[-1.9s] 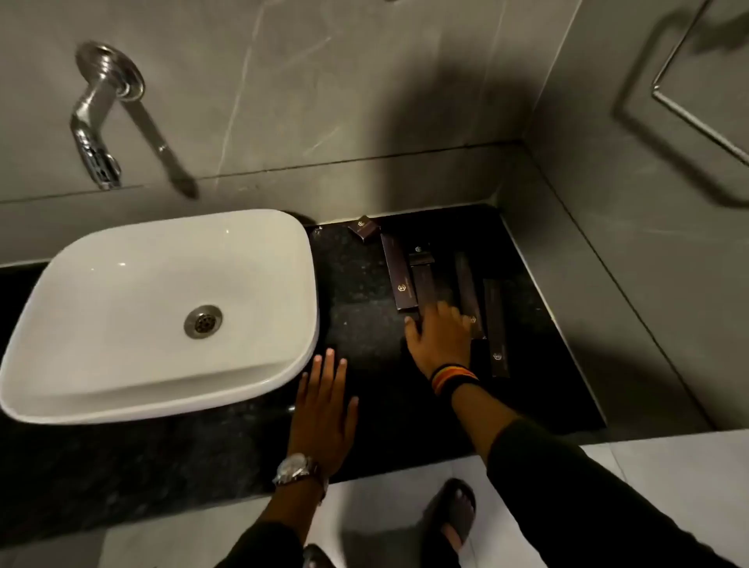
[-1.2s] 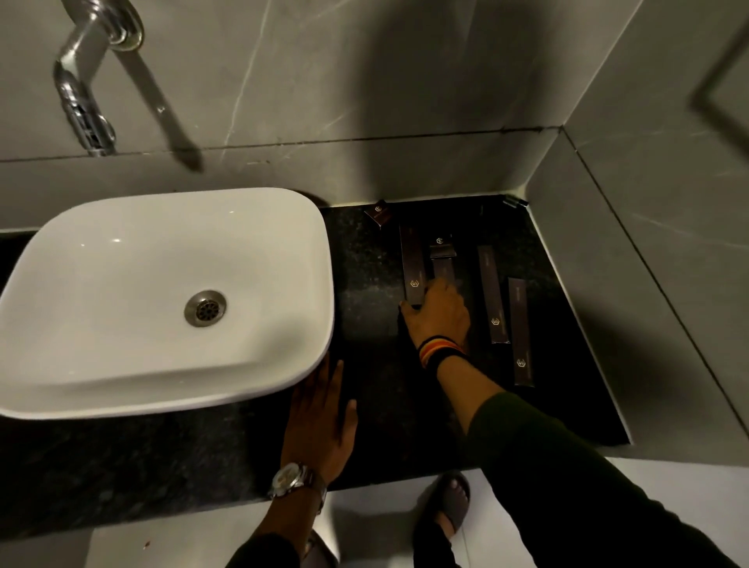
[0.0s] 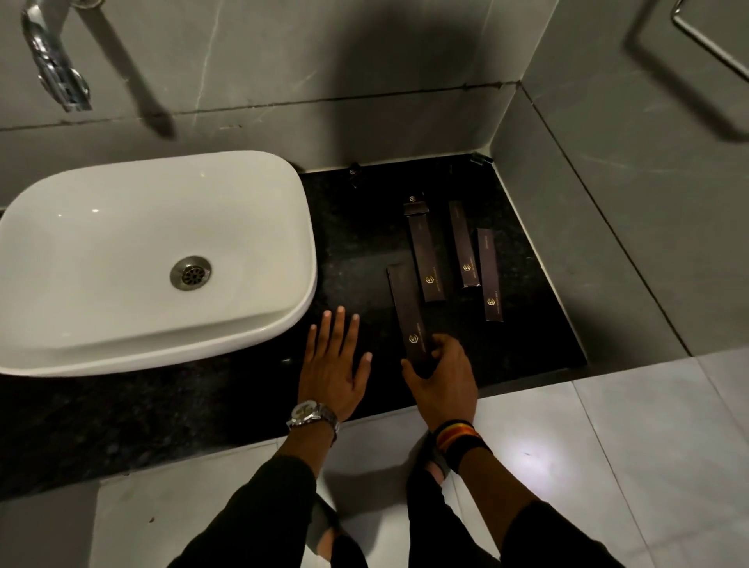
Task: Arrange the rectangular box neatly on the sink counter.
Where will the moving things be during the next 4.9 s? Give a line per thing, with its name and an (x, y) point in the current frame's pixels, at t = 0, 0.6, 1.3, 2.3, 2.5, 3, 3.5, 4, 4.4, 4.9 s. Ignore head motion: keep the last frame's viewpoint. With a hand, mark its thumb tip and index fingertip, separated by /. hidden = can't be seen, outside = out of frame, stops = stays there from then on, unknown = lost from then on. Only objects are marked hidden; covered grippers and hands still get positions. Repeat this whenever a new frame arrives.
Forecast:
long brown rectangular box: (425, 258) (427, 249) (441, 307) (440, 294) (440, 294) (434, 296) stops
right hand: (401, 363)/(432, 341) (429, 284)/(446, 276) (438, 350)/(472, 326) (397, 349)/(421, 319) (399, 347)/(418, 320) (432, 331)/(451, 314) (402, 359)/(428, 347) (400, 354)/(428, 349) (410, 342)/(438, 339) (462, 276)/(484, 267)

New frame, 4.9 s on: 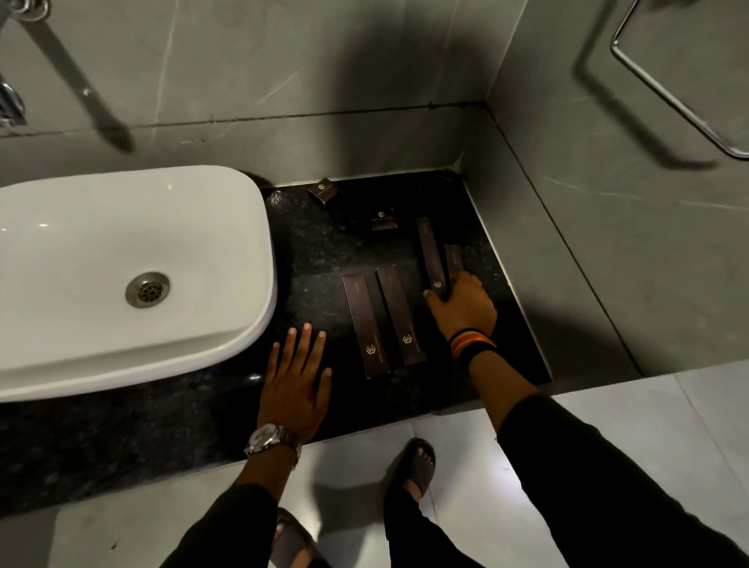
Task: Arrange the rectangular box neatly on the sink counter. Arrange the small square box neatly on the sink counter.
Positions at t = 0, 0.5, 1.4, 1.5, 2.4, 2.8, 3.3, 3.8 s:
slim brown rectangular box: (431, 256) (434, 256) (438, 300) stops
slim brown rectangular box: (455, 260) (455, 260) (469, 289) stops
small square brown box: (383, 220) (383, 220) (383, 220) (383, 220) (383, 220) (383, 220) (380, 221) (345, 248)
right hand: (426, 294)/(449, 284) (433, 299)/(456, 290) (439, 342)/(461, 337) (444, 337)/(472, 331) (477, 346)/(501, 328) (436, 253)/(442, 236) (395, 235)/(386, 207) (364, 260)/(350, 229)

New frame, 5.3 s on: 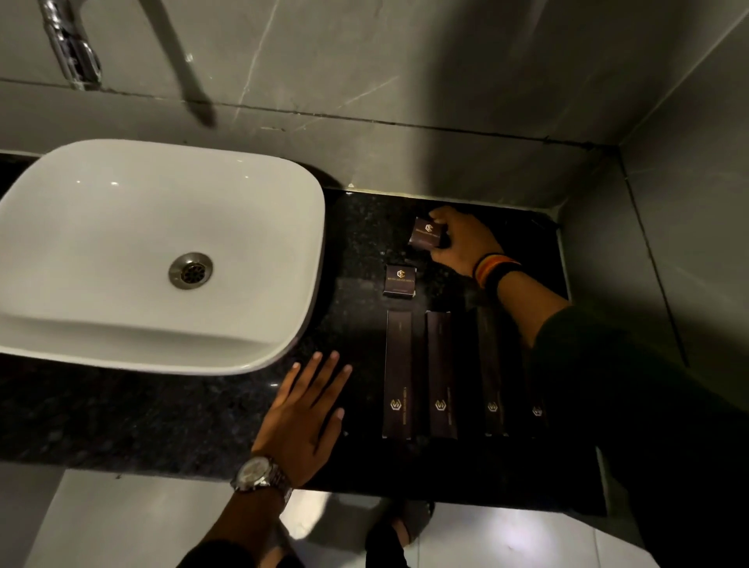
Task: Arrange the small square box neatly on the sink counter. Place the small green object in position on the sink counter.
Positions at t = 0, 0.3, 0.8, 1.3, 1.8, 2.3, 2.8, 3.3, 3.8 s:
small square brown box: (426, 234) (439, 277) stops
small dark green bottle: hidden hidden hidden (495, 219) (493, 260) (481, 287) stops
small dark green bottle: hidden hidden hidden hidden hidden hidden (539, 227) (540, 236) (544, 264)
right hand: (434, 256)/(434, 217) (452, 300)/(445, 254) (487, 249)/(497, 226) (498, 229)/(496, 216) (485, 275)/(489, 256) (491, 295)/(492, 259) (534, 242)/(533, 225) (530, 253)/(535, 223) (532, 279)/(538, 253)

